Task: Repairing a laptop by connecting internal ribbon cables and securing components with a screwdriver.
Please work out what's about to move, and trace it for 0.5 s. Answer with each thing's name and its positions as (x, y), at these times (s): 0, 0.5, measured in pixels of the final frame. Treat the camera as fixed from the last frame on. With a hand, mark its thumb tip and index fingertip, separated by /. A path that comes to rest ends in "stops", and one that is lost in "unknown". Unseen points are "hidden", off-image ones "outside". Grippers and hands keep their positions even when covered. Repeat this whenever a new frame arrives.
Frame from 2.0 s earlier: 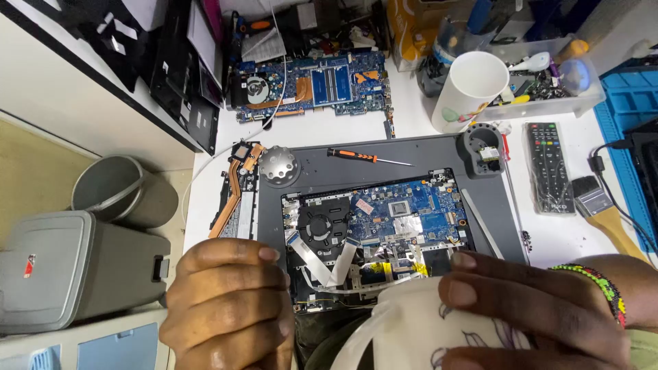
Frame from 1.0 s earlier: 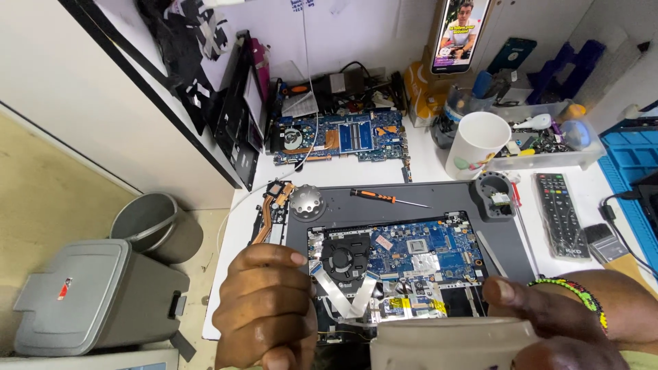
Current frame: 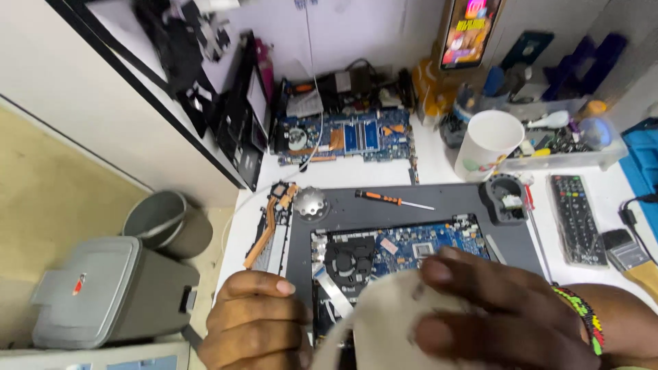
cream mug with purple floral print: (406, 324) (458, 263)
left hand: (301, 346)/(293, 359) (403, 275)/(396, 244)
right hand: outside/(437, 346) (471, 319)/(418, 228)

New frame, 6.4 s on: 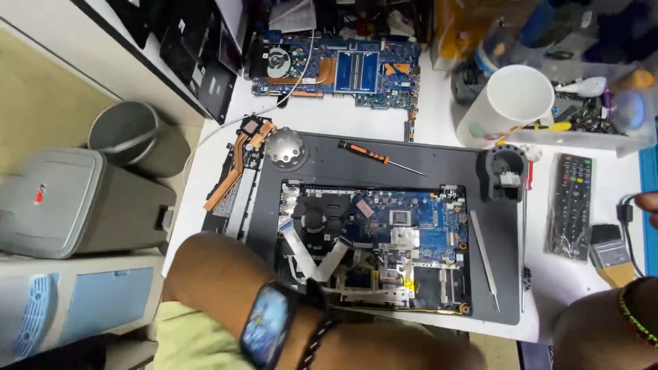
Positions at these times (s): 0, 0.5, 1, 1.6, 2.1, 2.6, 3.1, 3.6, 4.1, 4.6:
metal tweezers: (484, 259) (484, 259) (484, 259) (490, 247) (507, 256) (508, 242) (507, 241) (513, 243) (497, 245) (502, 239)

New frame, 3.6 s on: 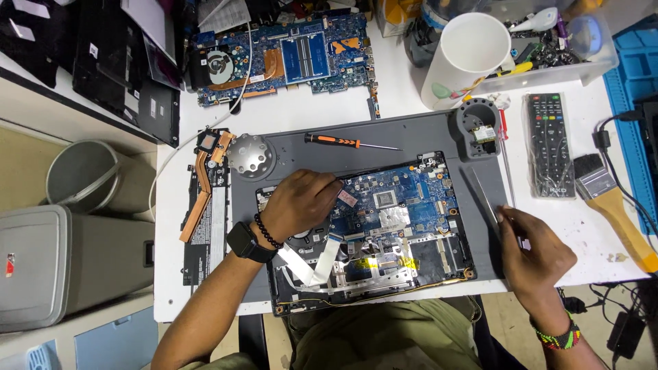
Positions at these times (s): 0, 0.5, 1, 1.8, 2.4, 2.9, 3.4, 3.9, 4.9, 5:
metal tweezers: (488, 202) (474, 208) (477, 201) (474, 201) (475, 201) (472, 203) (474, 205) (478, 199) stops
left hand: (336, 190)/(339, 186) (335, 191)/(339, 185) (334, 195)/(340, 187) (414, 284)/(437, 259) (369, 172)/(375, 156) (454, 250)/(451, 219) (359, 210)/(360, 212) (291, 202)/(315, 188) (297, 201)/(310, 188) (298, 200)/(308, 186)
right hand: (504, 217)/(504, 212) (490, 219)/(488, 208) (482, 218)/(488, 210) (485, 212)/(492, 209) (483, 209)/(490, 207) (479, 212)/(488, 208) (481, 212)/(490, 209) (482, 209)/(489, 203) stops

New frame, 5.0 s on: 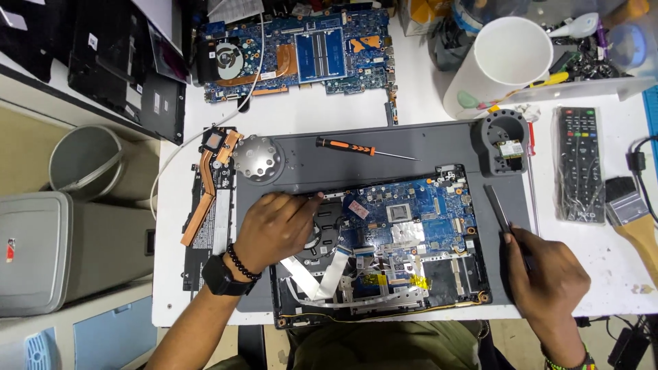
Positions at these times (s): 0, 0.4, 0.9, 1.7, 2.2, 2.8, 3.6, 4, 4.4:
left hand: (308, 211)/(319, 198) (309, 207)/(317, 191) (307, 208)/(316, 192) (304, 208)/(310, 197) (334, 251)/(328, 210) (334, 249)/(330, 210) (321, 225)/(321, 212) (322, 226)/(325, 214) (327, 232)/(330, 221)
right hand: (509, 235)/(514, 227) (514, 232)/(519, 221) (514, 234)/(512, 223) (510, 230)/(519, 220) (511, 227)/(517, 219) (517, 233)/(520, 230) (498, 229)/(508, 221) (504, 231)/(516, 222) (519, 231)/(515, 214)

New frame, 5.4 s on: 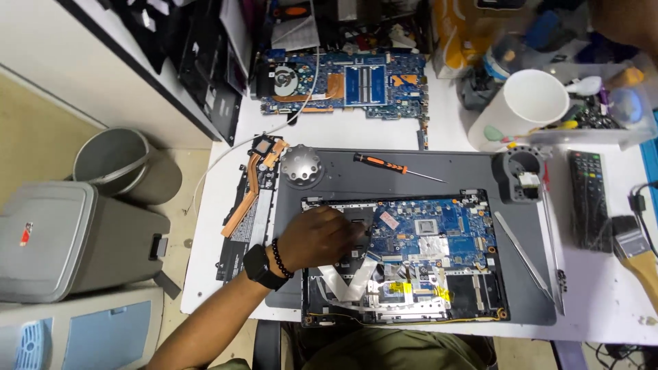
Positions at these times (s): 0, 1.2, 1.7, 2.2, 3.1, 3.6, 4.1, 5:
long red-handled screwdriver: (551, 234) (551, 234) (551, 234) (551, 234) (551, 234) (576, 241) (622, 289) (519, 296)
left hand: (357, 239)/(356, 230) (367, 253)/(367, 230) (365, 249)/(367, 224) (360, 239)/(371, 228) (358, 236)/(369, 230) (356, 233)/(367, 228) (360, 229)/(369, 225) (363, 220)/(364, 205)

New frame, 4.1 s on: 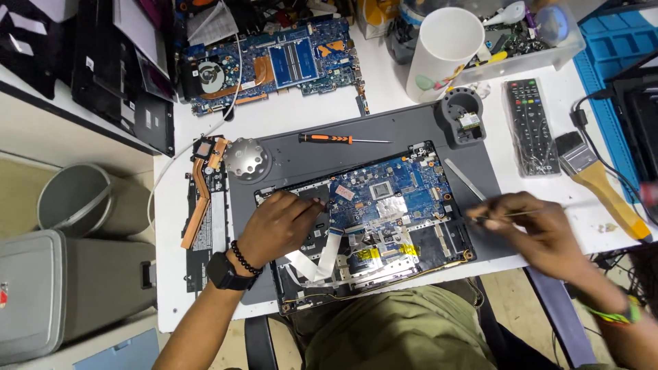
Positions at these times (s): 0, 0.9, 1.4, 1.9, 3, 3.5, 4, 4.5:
long red-handled screwdriver: (550, 209) (452, 217) (437, 222) (394, 204) (405, 183) (411, 166) (429, 197) (431, 199)
left hand: (314, 211)/(321, 205) (313, 201)/(311, 186) (303, 182)/(305, 164) (262, 157)/(266, 150) (304, 172)/(301, 170) (333, 202)/(340, 199) (337, 211)/(346, 206) (343, 215)/(349, 214)
right hand: (492, 225)/(493, 223) (431, 237)/(427, 227) (411, 234)/(408, 225) (398, 221)/(397, 213) (400, 214)/(398, 206) (408, 223)/(408, 217) (427, 244)/(412, 232) (438, 245)/(423, 240)

